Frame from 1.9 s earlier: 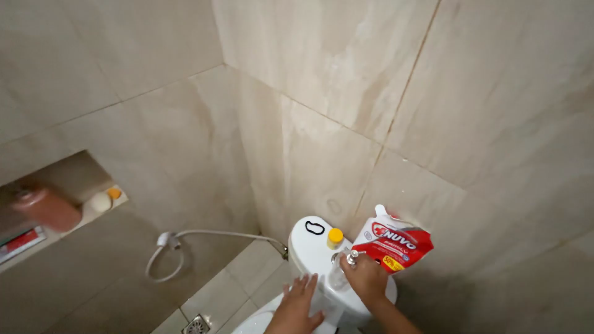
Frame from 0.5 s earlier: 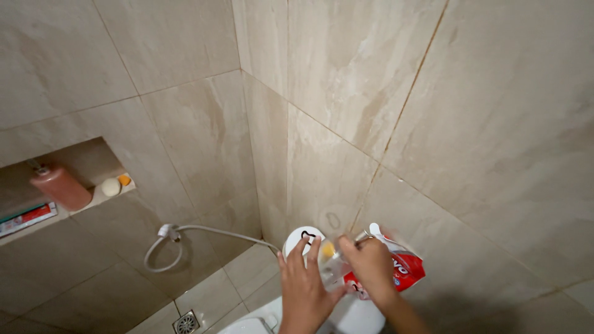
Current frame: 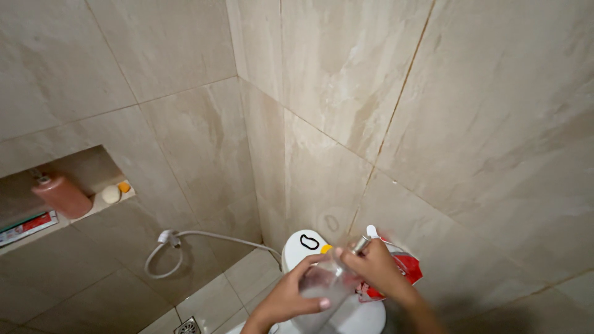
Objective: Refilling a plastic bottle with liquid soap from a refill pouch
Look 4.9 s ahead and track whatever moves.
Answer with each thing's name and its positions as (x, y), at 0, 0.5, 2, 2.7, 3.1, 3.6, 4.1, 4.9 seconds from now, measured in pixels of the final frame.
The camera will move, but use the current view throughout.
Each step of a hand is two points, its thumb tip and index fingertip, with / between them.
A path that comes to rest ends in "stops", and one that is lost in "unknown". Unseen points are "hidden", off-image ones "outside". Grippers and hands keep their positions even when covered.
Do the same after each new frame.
clear plastic bottle: (324, 289) (304, 304) (274, 313) (228, 300) (210, 290) (209, 296) (215, 298) (185, 307)
silver pump dispenser top with tube: (359, 246) (346, 257) (293, 251) (329, 241) (324, 261) (330, 277) (331, 281) (332, 286)
left hand: (328, 304)/(327, 260) (293, 285)/(325, 295) (260, 292)/(283, 288) (239, 319)/(219, 285) (208, 292)/(206, 276) (211, 299)/(207, 281) (219, 303)/(212, 283) (189, 311)/(180, 295)
right hand: (340, 251)/(352, 267) (335, 271)/(342, 272) (302, 255)/(292, 246) (340, 239)/(351, 228) (333, 267)/(337, 259) (330, 284)/(338, 278) (324, 287)/(337, 280) (316, 293)/(315, 284)

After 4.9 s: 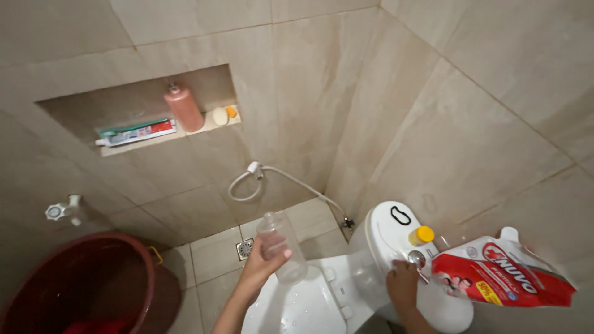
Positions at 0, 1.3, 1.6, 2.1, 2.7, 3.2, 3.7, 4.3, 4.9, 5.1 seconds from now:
clear plastic bottle: (281, 247) (281, 196) (292, 215) (303, 249) outside (117, 300) (99, 270) (123, 249) (116, 242) (112, 239)
silver pump dispenser top with tube: (419, 272) hidden (404, 286) (404, 286) (404, 286) hidden hidden hidden hidden hidden
white faucet knob: (56, 212) (56, 212) (56, 212) (56, 212) (56, 212) (56, 212) (56, 212) (74, 221) stops
left hand: (287, 253)/(276, 233) (268, 250)/(276, 247) (271, 229)/(280, 218) (312, 281)/(293, 226) outside/(227, 305) (102, 330)/(88, 283) (49, 253)/(43, 235) (83, 224)/(74, 207) stops
right hand: (394, 270)/(394, 262) (285, 214)/(281, 177) (291, 235)/(322, 212) (315, 304)/(349, 276) outside/(297, 312) (108, 321)/(148, 274) (86, 278)/(121, 246) (115, 261)/(133, 233) (109, 252)/(122, 229) (102, 251)/(118, 227)

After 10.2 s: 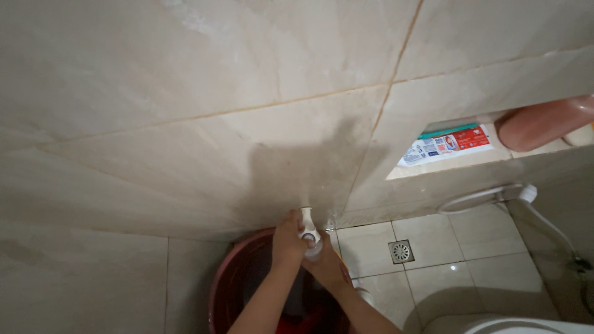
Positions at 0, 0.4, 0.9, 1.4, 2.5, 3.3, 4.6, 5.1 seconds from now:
clear plastic bottle: (314, 250) (313, 249) (314, 249) (315, 247) (315, 245) (378, 259) (581, 301) outside
white faucet knob: (309, 238) (308, 238) (308, 238) (311, 236) (312, 236) (314, 238) (293, 227) (293, 227)
left hand: (312, 245)/(299, 224) (312, 246)/(298, 226) (313, 245)/(299, 225) (315, 244)/(299, 226) (306, 248)/(315, 224) (305, 238)/(315, 225) (462, 289)/(491, 269) (527, 321)/(550, 302)
right hand: (297, 256)/(320, 227) (298, 257)/(319, 228) (298, 256)/(319, 229) (301, 256)/(320, 229) (299, 253)/(318, 231) (361, 262)/(389, 249) (564, 307)/(581, 293) outside

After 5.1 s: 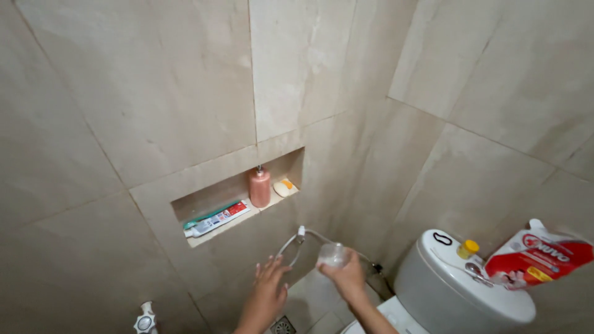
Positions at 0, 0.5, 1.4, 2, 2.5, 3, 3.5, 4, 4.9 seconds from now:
clear plastic bottle: (332, 257) (317, 292) (326, 290) (325, 303) (340, 293) (349, 287) (346, 283) (337, 289) (321, 255)
left hand: (285, 285)/(289, 268) (288, 290)/(292, 274) (283, 303)/(286, 288) (288, 316)/(290, 290) (294, 320)/(294, 294) (300, 322)/(301, 298) (303, 318)/(304, 295) (317, 313)/(303, 289) (333, 259)/(307, 229)
right hand: (324, 263)/(337, 253) (317, 269)/(323, 263) (322, 273)/(328, 273) (323, 283)/(325, 280) (336, 272)/(336, 271) (345, 267)/(345, 267) (347, 264)/(346, 264) (340, 260)/(336, 270) (330, 274)/(318, 284)

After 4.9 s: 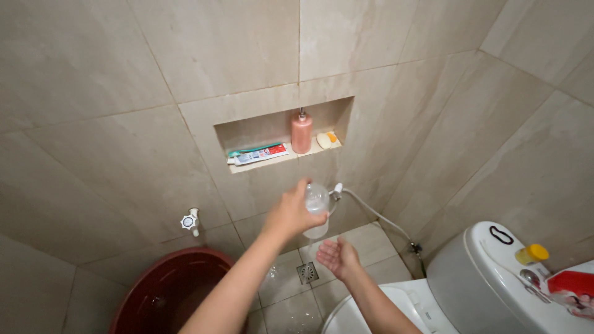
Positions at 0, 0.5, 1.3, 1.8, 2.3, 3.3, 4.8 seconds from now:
clear plastic bottle: (316, 209) (330, 198) (334, 202) (335, 205) (331, 204) (310, 190) (335, 203)
left hand: (326, 216)/(310, 181) (342, 207)/(323, 169) (347, 211)/(329, 173) (347, 215)/(331, 173) (343, 214)/(328, 173) (315, 203)/(314, 161) (273, 208)/(281, 196)
right hand: (338, 237)/(324, 242) (323, 235)/(315, 235) (316, 231)/(315, 230) (321, 218)/(309, 223) (321, 220)/(314, 219) (329, 227)/(326, 235) (317, 201)/(357, 202)

